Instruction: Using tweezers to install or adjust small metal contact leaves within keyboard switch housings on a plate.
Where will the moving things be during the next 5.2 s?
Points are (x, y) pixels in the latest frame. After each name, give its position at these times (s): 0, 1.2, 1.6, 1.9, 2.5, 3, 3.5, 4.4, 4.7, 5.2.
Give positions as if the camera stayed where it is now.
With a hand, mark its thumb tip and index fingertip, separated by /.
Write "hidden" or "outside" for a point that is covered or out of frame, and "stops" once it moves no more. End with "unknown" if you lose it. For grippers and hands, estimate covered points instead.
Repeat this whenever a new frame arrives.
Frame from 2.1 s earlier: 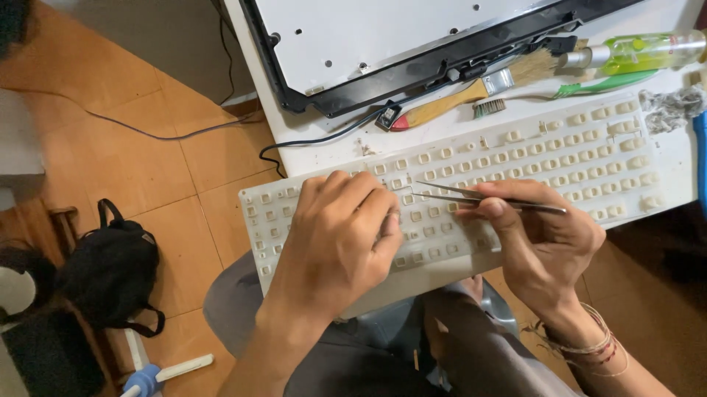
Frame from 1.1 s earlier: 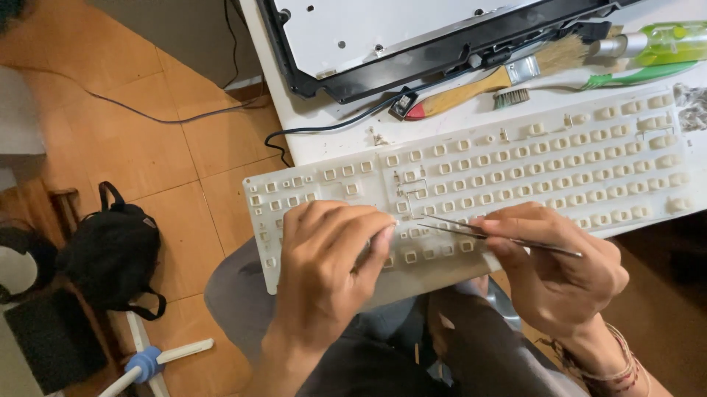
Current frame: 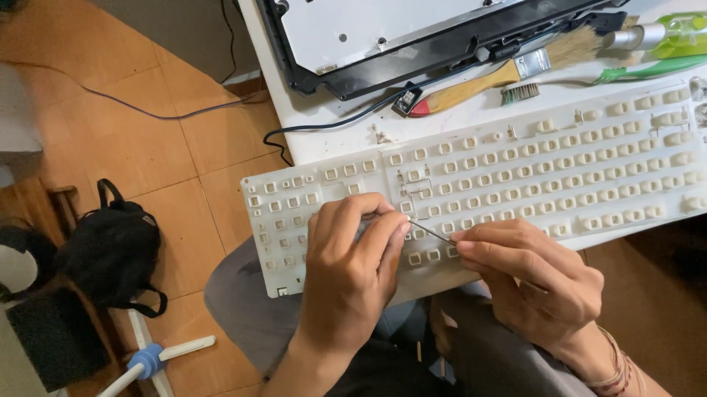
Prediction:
metal tweezers: (477, 253) (479, 248) (486, 228) (475, 255) (495, 225) (499, 229) (505, 224) (478, 189) (482, 179) (525, 181)
tiny white plastic clip: (408, 218) (412, 222) (409, 223) (413, 221) (405, 223) (406, 221) (400, 208) (391, 195) (394, 195) (398, 194)
left hand: (403, 222)/(402, 221) (391, 218)/(390, 235) (404, 223)/(401, 225) (389, 221)/(396, 231) (394, 223)/(399, 226) (391, 224)/(395, 231) (385, 208)/(388, 210) (383, 198)/(381, 200) (385, 197)/(383, 202) (386, 197)/(390, 204)
right hand: (467, 253)/(465, 247) (457, 239)/(452, 243) (480, 220)/(471, 219) (453, 248)/(449, 251) (494, 218)/(484, 212) (498, 225)/(488, 221) (502, 223)/(492, 220) (473, 179)/(471, 178) (477, 169)/(472, 170) (518, 171)/(514, 173)

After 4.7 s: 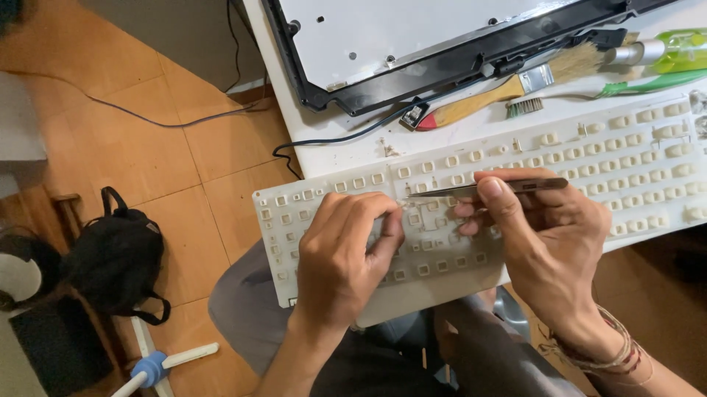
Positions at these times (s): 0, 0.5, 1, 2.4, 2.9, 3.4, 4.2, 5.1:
metal tweezers: (489, 189) (532, 190) (512, 164) (457, 177) (462, 171) (462, 157) (553, 178) (489, 212)
tiny white plastic clip: (403, 205) (407, 204) (419, 213) (438, 232) (445, 233) (444, 230) (410, 205) (414, 203)
left hand: (394, 207)/(393, 212) (396, 207)/(400, 214) (413, 222)/(410, 223) (433, 241)/(426, 243) (443, 242)/(431, 245) (444, 239)/(433, 241) (402, 210)/(402, 210) (392, 211)/(406, 205)
right hand: (485, 179)/(479, 179) (525, 181)/(521, 182) (499, 174)/(499, 197) (431, 195)/(431, 197) (439, 189)/(436, 194) (446, 184)/(443, 194) (561, 153)/(487, 167) (459, 225)/(465, 202)

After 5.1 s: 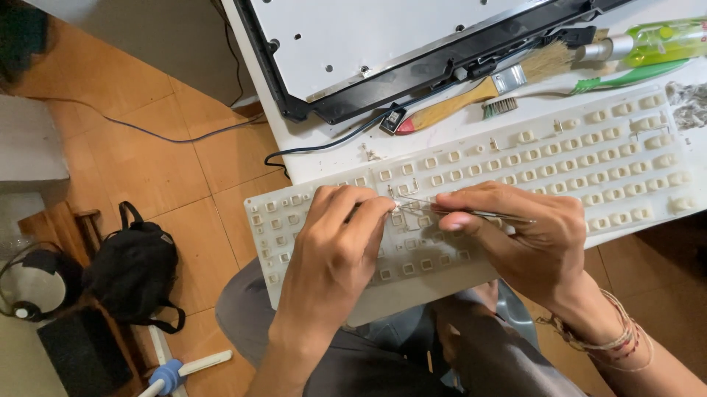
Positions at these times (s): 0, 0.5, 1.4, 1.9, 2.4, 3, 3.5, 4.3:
metal tweezers: (468, 212) (457, 228) (446, 192) (453, 204) (450, 190) (458, 205) (457, 222) (459, 220)
left hand: (377, 214)/(388, 207) (381, 211)/(386, 210) (388, 208)/(390, 207) (385, 209)/(386, 215) (390, 206)/(390, 209) (386, 210)/(387, 213) (398, 211)/(392, 213) (385, 205)/(389, 213)
right hand: (440, 225)/(444, 202) (426, 240)/(430, 218) (424, 196)/(423, 197) (428, 204)/(424, 200) (429, 192)/(425, 196) (434, 203)/(432, 202) (421, 226)/(425, 212) (425, 224)/(426, 214)

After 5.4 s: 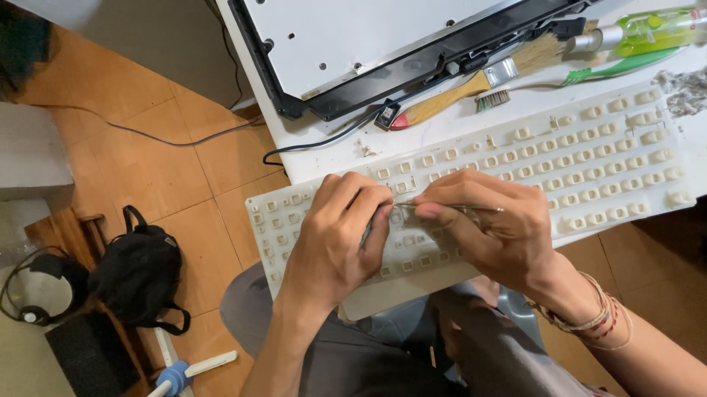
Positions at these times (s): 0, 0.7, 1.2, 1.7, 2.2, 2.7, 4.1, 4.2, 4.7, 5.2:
metal tweezers: (449, 206) (453, 182) (532, 190) (531, 218) (530, 211) (509, 172) (495, 166) (483, 173) (460, 171) (477, 174)
tiny white plastic clip: (393, 203) (399, 197) (380, 195) (388, 220) (383, 217) (385, 216) (389, 201) (388, 198) (380, 201) (385, 199)
left hand: (385, 203)/(388, 209) (394, 197)/(394, 204) (368, 201)/(374, 201) (381, 228)/(383, 229) (379, 228)/(378, 221) (379, 222)/(381, 223) (381, 203)/(381, 205) (384, 199)/(381, 201) (376, 207)/(374, 205) (380, 203)/(378, 203)
right hand: (419, 213)/(422, 204) (429, 181)/(424, 189) (501, 192)/(490, 180) (512, 209)/(501, 209) (511, 204)/(502, 204) (489, 158)/(486, 165) (472, 168)/(467, 167) (462, 174)/(456, 171) (439, 171)/(442, 192) (461, 173)/(455, 181)

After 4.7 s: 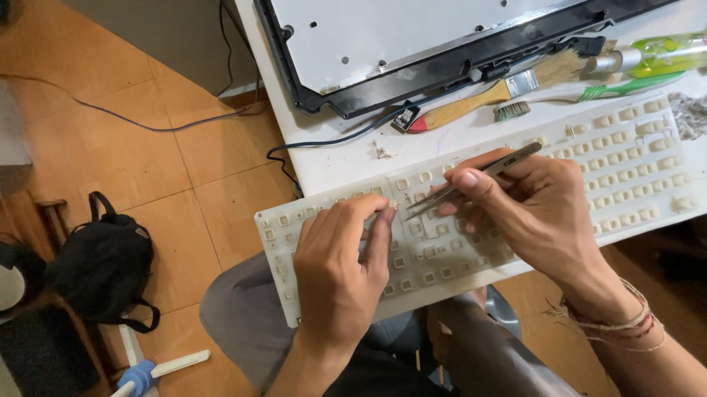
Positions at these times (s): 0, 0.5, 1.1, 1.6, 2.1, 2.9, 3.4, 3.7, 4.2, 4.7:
metal tweezers: (475, 179) (493, 183) (480, 210) (480, 231) (482, 233) (472, 240) (471, 215) (467, 208) (479, 200) (457, 240)
tiny white plastic clip: (393, 205) (399, 203) (408, 200) (412, 198) (414, 197) hidden hidden hidden (414, 199) (412, 204)
left hand: (388, 211)/(387, 209) (393, 207)/(392, 206) (404, 200)/(399, 205) (401, 204)/(407, 200) (399, 200)/(406, 205) (422, 200)/(417, 204) (415, 203)/(416, 206) (406, 198)/(412, 207) (405, 195)/(410, 204) (394, 199)/(405, 215)
right hand: (455, 177)/(453, 198) (479, 181)/(469, 188) (448, 221)/(444, 200) (447, 233)/(451, 223) (453, 238)/(454, 224) (430, 237)/(434, 221) (437, 218)/(438, 207) (436, 210)/(439, 204) (450, 197)/(444, 198) (433, 237)/(426, 221)

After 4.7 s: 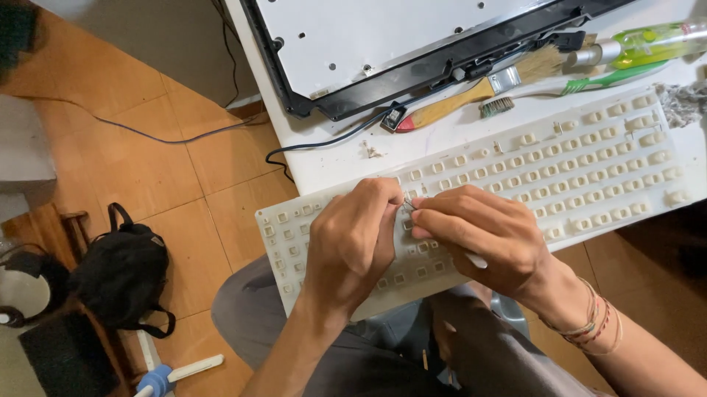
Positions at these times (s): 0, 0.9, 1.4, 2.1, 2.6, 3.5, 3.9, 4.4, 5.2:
metal tweezers: (445, 234) (467, 212) (458, 214) (469, 210) (463, 211) (458, 217) (451, 229) (467, 219) (503, 201)
tiny white plastic clip: (402, 201) (402, 197) (400, 195) (397, 192) (400, 197) (397, 197) (399, 195) (401, 192) (426, 186)
left hand: (385, 196)/(395, 211) (384, 198)/(395, 214) (392, 198)/(393, 214) (384, 191)/(375, 207) (394, 197)/(381, 210) (394, 194)/(383, 219) (382, 192)/(390, 206) (392, 194)/(381, 198) (418, 186)/(412, 201)
right hand: (422, 232)/(415, 217) (434, 211)/(435, 199) (425, 218)/(424, 206) (441, 210)/(440, 200) (431, 216)/(430, 206) (425, 220)/(424, 208) (422, 229)/(419, 218) (434, 219)/(436, 207) (475, 199)/(476, 195)

